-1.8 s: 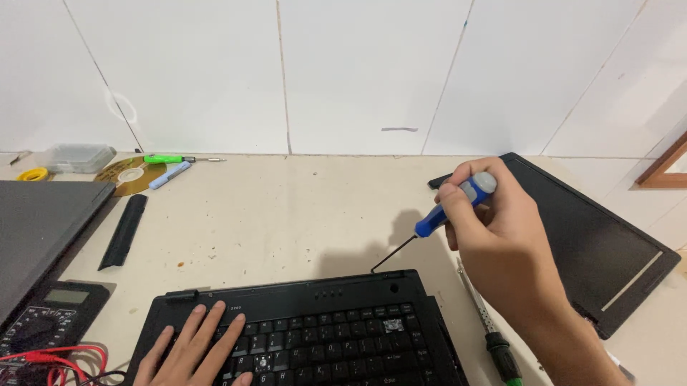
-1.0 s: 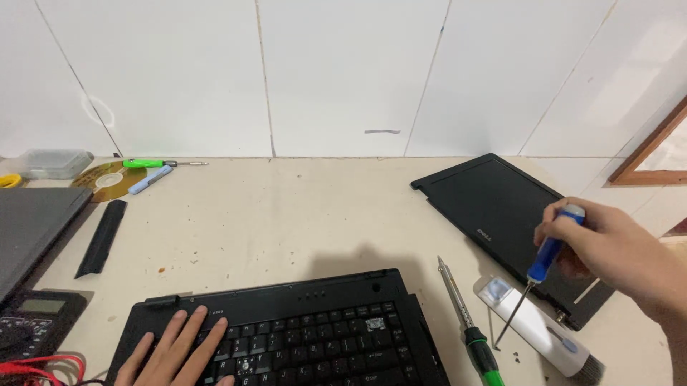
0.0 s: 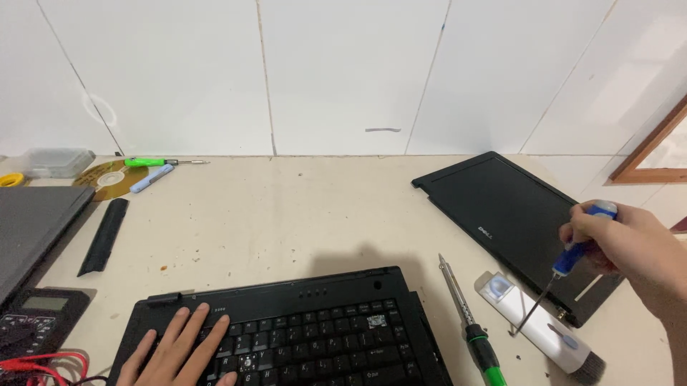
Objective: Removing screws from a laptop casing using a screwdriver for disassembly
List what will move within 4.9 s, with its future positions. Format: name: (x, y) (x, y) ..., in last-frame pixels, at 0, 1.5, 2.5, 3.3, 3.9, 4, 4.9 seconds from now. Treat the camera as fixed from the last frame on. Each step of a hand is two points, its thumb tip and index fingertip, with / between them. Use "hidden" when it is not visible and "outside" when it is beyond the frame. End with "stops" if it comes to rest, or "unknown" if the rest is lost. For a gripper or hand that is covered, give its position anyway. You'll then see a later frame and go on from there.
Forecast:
blue and grey screwdriver: (565, 264) (534, 214) (507, 223) (470, 215) (337, 251) (334, 251) (328, 254)
small black screw: (512, 333) (426, 239) (408, 231) (425, 255) stops
right hand: (572, 220)/(573, 227) (563, 186)/(568, 197) (538, 196)/(530, 223) (497, 182)/(506, 194) (351, 226)/(366, 229) (349, 227)/(366, 228) (343, 236)/(355, 237)

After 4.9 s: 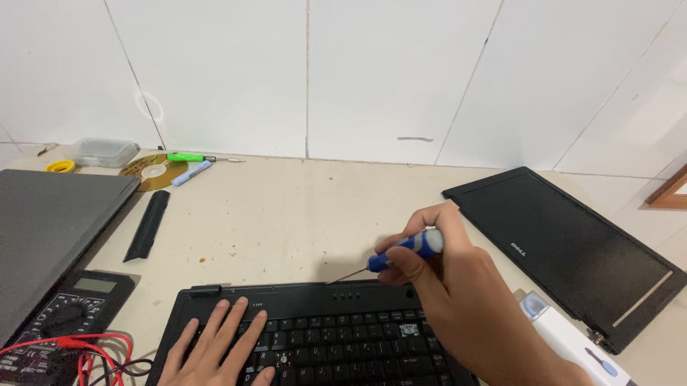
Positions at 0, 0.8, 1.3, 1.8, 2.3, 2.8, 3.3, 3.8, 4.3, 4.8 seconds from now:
blue and grey screwdriver: (382, 262) (397, 261) (392, 260) (376, 268) (368, 251) (316, 222) (312, 220) (340, 216) (304, 218) (311, 220)
left hand: (271, 364)/(265, 309) (274, 365)/(267, 309) (271, 365)/(266, 310) (275, 366)/(269, 309) (273, 365)/(268, 311) (278, 360)/(264, 312) (265, 322)/(270, 303) (341, 250)/(344, 239) (311, 250)/(330, 260) (321, 251)/(329, 269)
right hand: (399, 246)/(410, 247) (422, 245)/(432, 246) (413, 241)/(425, 246) (391, 250)/(401, 250) (365, 221)/(374, 208) (304, 197)/(323, 201) (301, 182)/(327, 170) (318, 176)/(360, 196) (290, 189)/(288, 189) (271, 173)/(308, 173)

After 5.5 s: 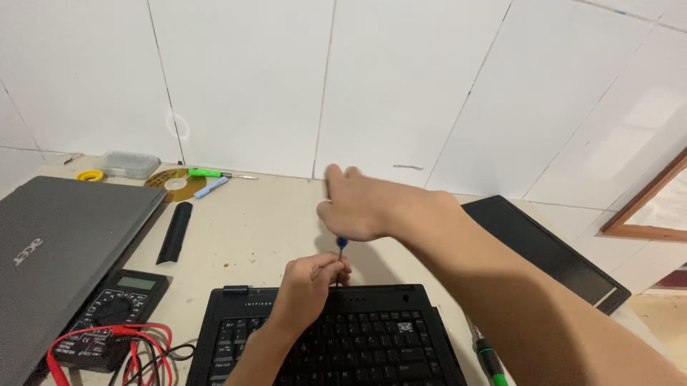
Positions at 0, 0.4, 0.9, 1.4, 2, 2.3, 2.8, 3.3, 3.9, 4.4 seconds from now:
blue and grey screwdriver: (342, 242) (347, 239) (349, 207) (341, 234) (353, 233) (352, 235) (349, 227) (373, 213) (353, 226) (353, 227)
left hand: (338, 266)/(345, 280) (338, 269)/(350, 277) (340, 271)/(355, 272) (346, 267)/(346, 273) (345, 269)/(347, 280) (339, 271)/(349, 281) (306, 239)/(317, 228) (309, 241)/(320, 237) (309, 257)/(317, 257) (311, 257)/(322, 260)
right hand: (329, 201)/(337, 197) (320, 196)/(352, 202) (333, 197)/(352, 193) (327, 206)/(352, 210) (344, 206)/(381, 216) (334, 193)/(376, 205) (331, 205)/(342, 200) (393, 146)/(382, 172) (363, 163)/(361, 190) (363, 164)/(361, 191)

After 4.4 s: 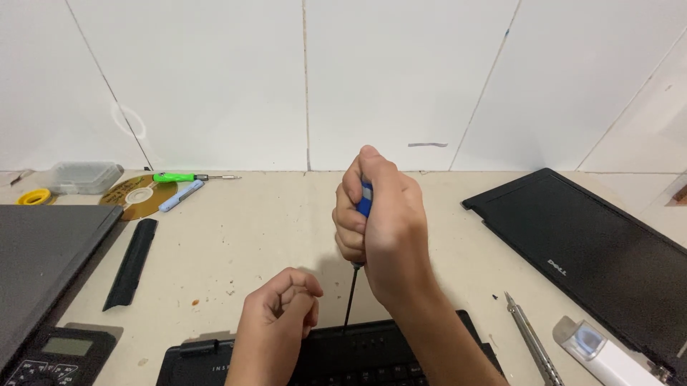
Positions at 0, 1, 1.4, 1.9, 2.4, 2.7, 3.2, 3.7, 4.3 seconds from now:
blue and grey screwdriver: (357, 264) (392, 251) (395, 249) (336, 251) (370, 269) (359, 212) (338, 279) (358, 262) (368, 268)
left hand: (304, 296)/(319, 300) (313, 299)/(332, 303) (323, 284)/(319, 289) (342, 295)/(342, 294) (351, 308)/(363, 311) (337, 311)/(361, 314) (351, 315)/(349, 327) (346, 314)/(358, 321) (349, 317)/(361, 329)
right hand: (366, 152)/(365, 199) (433, 160)/(418, 191) (441, 163)/(424, 190) (324, 167)/(311, 210) (367, 208)/(389, 221) (325, 204)/(356, 230) (311, 239)/(304, 246) (316, 201)/(377, 217) (341, 191)/(388, 223)

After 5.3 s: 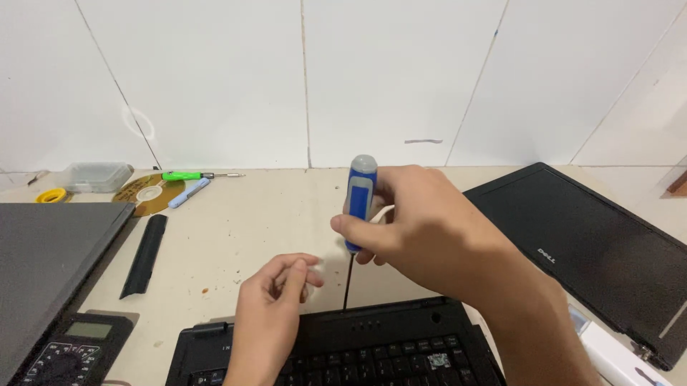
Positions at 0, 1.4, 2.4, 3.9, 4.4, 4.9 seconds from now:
blue and grey screwdriver: (354, 242) (343, 243) (351, 252) (341, 265) (342, 247) (337, 255)
left hand: (303, 262)/(322, 265) (341, 284)/(350, 282) (347, 298)/(354, 304) (348, 304)/(353, 303) (343, 288)/(349, 292) (350, 290)/(343, 298)
right hand: (336, 223)/(354, 240) (323, 220)/(361, 228) (353, 203)/(315, 154) (316, 184)/(337, 215) (308, 159)/(338, 202) (324, 178)/(312, 216)

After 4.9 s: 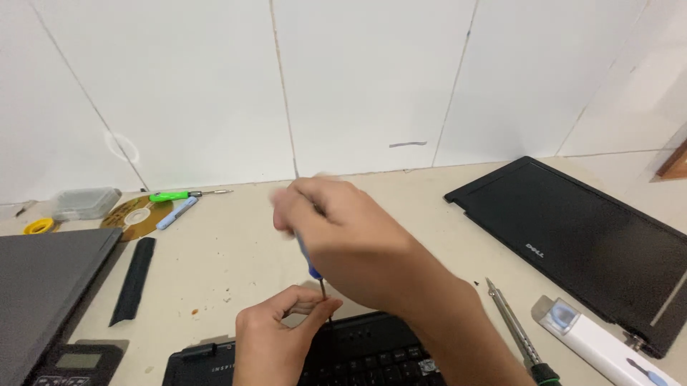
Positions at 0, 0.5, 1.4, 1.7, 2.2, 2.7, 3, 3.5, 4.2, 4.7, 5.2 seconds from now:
blue and grey screwdriver: (316, 269) (326, 291) (327, 268) (328, 262) (337, 293) (320, 262) (330, 261) (337, 263) (305, 250) (265, 244) (252, 251)
left hand: (336, 302)/(329, 310) (329, 307)/(344, 302) (333, 305)/(346, 304) (342, 305)/(337, 313) (338, 310)/(344, 298) (345, 308)/(329, 315) (331, 304)/(345, 303) (341, 308)/(339, 309) (337, 302)/(327, 312) (326, 294)/(319, 300) (323, 291)/(318, 297)
right hand: (288, 197)/(282, 235) (304, 204)/(281, 229) (314, 198)/(282, 215) (299, 180)/(323, 209) (307, 168)/(298, 209) (282, 213)/(307, 222) (316, 205)/(301, 221) (322, 196)/(299, 208) (290, 228)/(307, 217) (355, 296)/(350, 274) (344, 328)/(340, 328)

